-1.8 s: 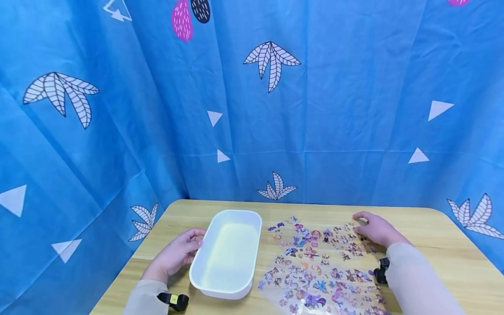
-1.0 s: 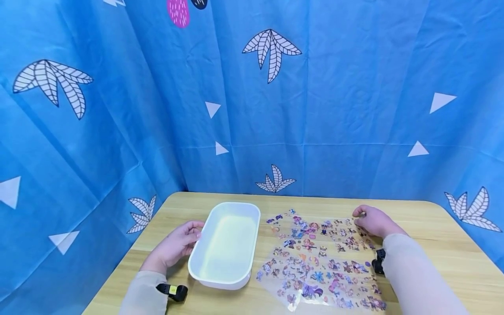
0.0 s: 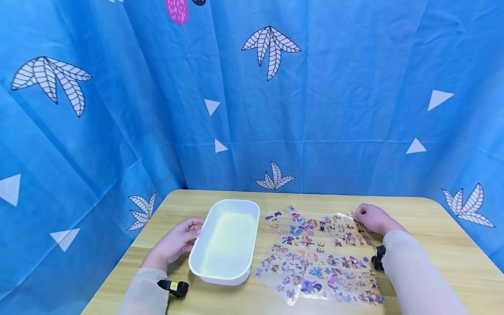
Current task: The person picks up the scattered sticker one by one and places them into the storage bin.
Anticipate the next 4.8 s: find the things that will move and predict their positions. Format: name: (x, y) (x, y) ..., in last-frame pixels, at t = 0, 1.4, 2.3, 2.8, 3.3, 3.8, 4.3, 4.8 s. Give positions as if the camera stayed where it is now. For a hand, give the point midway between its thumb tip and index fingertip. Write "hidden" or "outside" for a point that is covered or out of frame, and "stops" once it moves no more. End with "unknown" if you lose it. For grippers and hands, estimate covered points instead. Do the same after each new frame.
clear sticker sheet with small brown cartoon figures: (349, 230) (356, 224) (352, 221) (335, 222) (314, 224) (302, 225) (284, 226) (267, 223)
right hand: (354, 219) (371, 213) (367, 212) (351, 209) (330, 210) (317, 210) (299, 211) (284, 209)

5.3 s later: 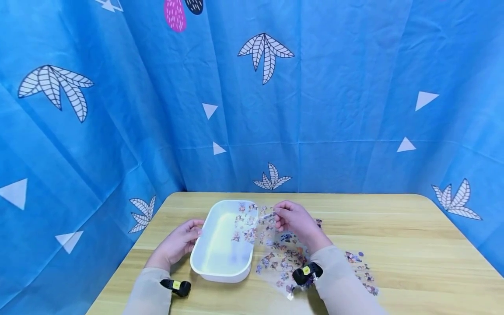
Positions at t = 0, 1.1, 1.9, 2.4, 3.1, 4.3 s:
clear sticker sheet with small brown cartoon figures: (254, 224) (238, 235) (229, 248) stops
right hand: (271, 211) (256, 220) (256, 222) (262, 218) (274, 215) (310, 207)

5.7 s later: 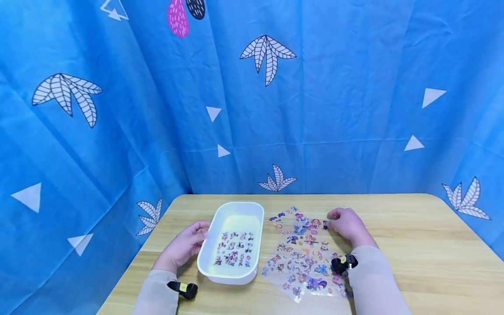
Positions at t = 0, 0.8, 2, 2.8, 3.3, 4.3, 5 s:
clear sticker sheet with colorful cartoon girls: (310, 234) (310, 234) (321, 233) (333, 224) (333, 218) (322, 207) (306, 203)
right hand: (326, 221) (326, 225) (333, 217) (341, 206) (345, 201) (341, 196) (326, 195)

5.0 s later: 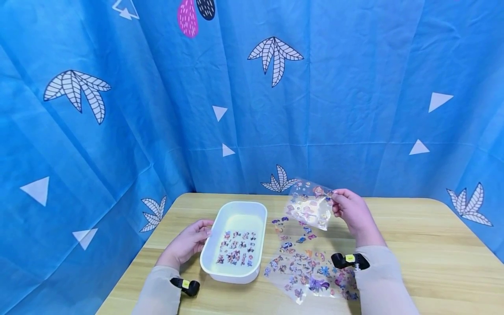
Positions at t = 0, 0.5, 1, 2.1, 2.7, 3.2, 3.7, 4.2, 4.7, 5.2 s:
clear sticker sheet with colorful cartoon girls: (310, 205) (297, 206) (286, 209) (262, 223) (250, 229) (244, 238) (242, 241) (237, 251) stops
right hand: (330, 196) (318, 198) (307, 201) (280, 214) (269, 221) (263, 225) (260, 229) (261, 229) (270, 224) (289, 214)

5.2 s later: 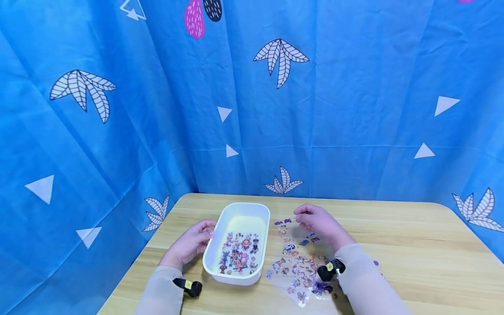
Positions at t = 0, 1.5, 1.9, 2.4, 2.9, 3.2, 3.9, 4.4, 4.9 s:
right hand: (293, 216) (303, 213) (301, 216) (300, 218) (303, 220) (305, 220) (307, 218) (307, 215) (307, 213)

